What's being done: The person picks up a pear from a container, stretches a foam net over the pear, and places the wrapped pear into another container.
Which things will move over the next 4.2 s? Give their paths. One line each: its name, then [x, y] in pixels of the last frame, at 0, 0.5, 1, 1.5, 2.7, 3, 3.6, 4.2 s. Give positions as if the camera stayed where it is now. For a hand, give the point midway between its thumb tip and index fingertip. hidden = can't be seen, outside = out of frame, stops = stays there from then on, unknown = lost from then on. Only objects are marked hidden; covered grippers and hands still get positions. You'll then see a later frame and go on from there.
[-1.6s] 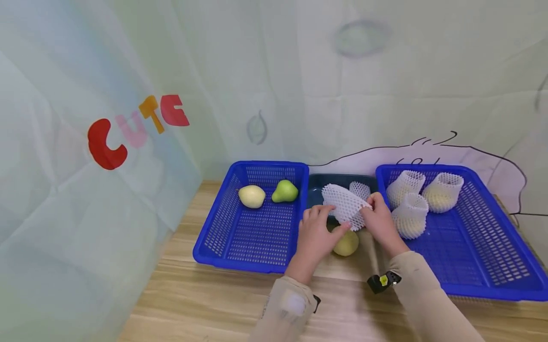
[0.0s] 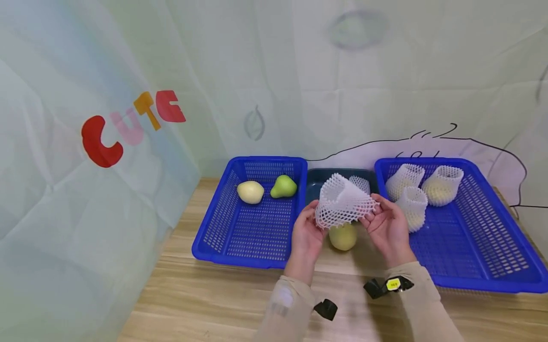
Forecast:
round yellow-green pear: [343, 237] [343, 237] [343, 237] [343, 237] [341, 233] [342, 232] [432, 170] [458, 195]
white foam net sleeve: [344, 201] [344, 226] [343, 231] [344, 234] [341, 230] [342, 228] [442, 167] [464, 191]
left hand: [306, 206] [315, 217] [314, 225] [314, 229] [298, 222] stops
right hand: [363, 197] [348, 212] [348, 222] [350, 225] [331, 230] [332, 231] [417, 170] [448, 196]

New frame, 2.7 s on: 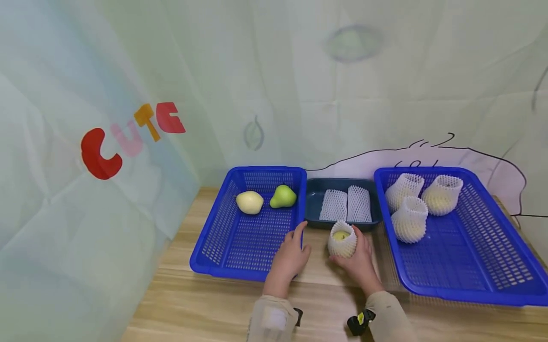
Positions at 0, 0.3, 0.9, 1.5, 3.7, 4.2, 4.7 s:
round yellow-green pear: [342, 243] [342, 241] [431, 179] [458, 204] [450, 229] stops
white foam net sleeve: [342, 239] [342, 238] [441, 176] [464, 200] [452, 224] stops
left hand: [297, 232] [296, 231] [297, 231] [297, 230] [296, 231] [294, 229] [238, 196]
right hand: [331, 240] [332, 241] [416, 179] [448, 204] unknown

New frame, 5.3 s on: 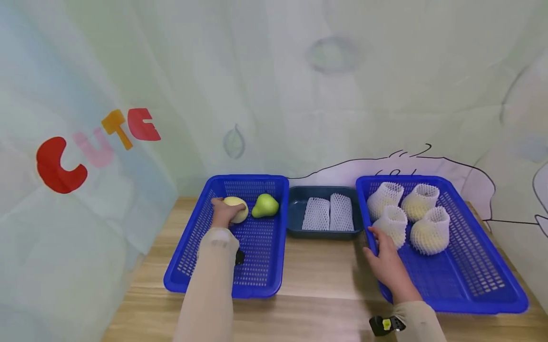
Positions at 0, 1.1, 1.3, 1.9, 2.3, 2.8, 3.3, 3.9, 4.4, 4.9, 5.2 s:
round pale yellow pear: [235, 209] [272, 185] [281, 191] [304, 216] [316, 225] [325, 242] [327, 254] stops
left hand: [224, 201] [262, 180] [271, 186] [295, 210] [306, 220] [315, 236] [317, 251] [318, 249] [288, 249] stops

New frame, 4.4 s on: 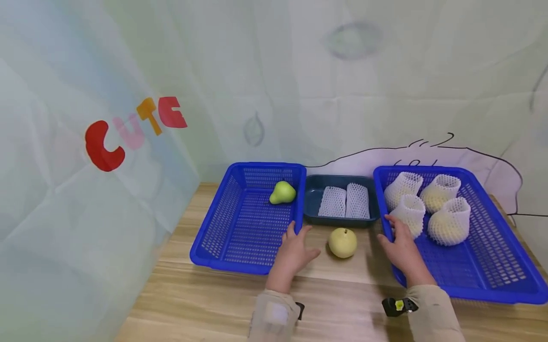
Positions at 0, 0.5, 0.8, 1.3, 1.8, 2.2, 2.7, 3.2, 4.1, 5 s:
white foam net sleeve: [357, 201] [357, 201] [355, 197] [350, 194] [360, 198] [343, 213] [340, 213] [341, 200] [344, 233] [344, 238]
left hand: [304, 234] [303, 235] [304, 237] [303, 235] [301, 215] [321, 217] [305, 215] [310, 215] [317, 229] [313, 236]

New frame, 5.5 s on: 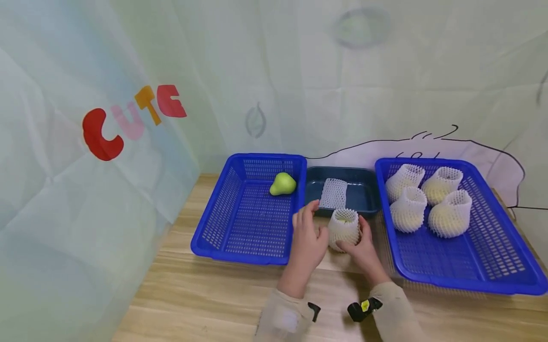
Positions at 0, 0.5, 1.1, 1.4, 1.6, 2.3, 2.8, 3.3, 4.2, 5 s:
round pale yellow pear: [344, 235] [342, 232] [405, 212] [427, 243] [421, 251] stops
white foam net sleeve: [344, 230] [343, 228] [409, 205] [425, 235] [416, 243] [415, 247] [416, 250] [422, 250] stops
left hand: [308, 215] [289, 222] [289, 222] [289, 222] [289, 222] [289, 222] [289, 222] [289, 222] [289, 222] [285, 202]
right hand: [340, 226] [333, 229] [392, 211] [410, 239] [404, 246] [413, 253] [417, 250] [423, 253] unknown

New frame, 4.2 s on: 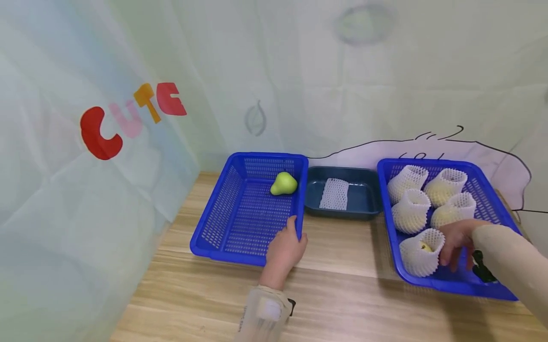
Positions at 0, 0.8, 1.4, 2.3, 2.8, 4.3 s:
green pear: [284, 184] [284, 184] [284, 184] [286, 184] [286, 189] [318, 178]
left hand: [289, 223] [285, 203] [264, 174] [270, 180] [275, 183] [308, 168]

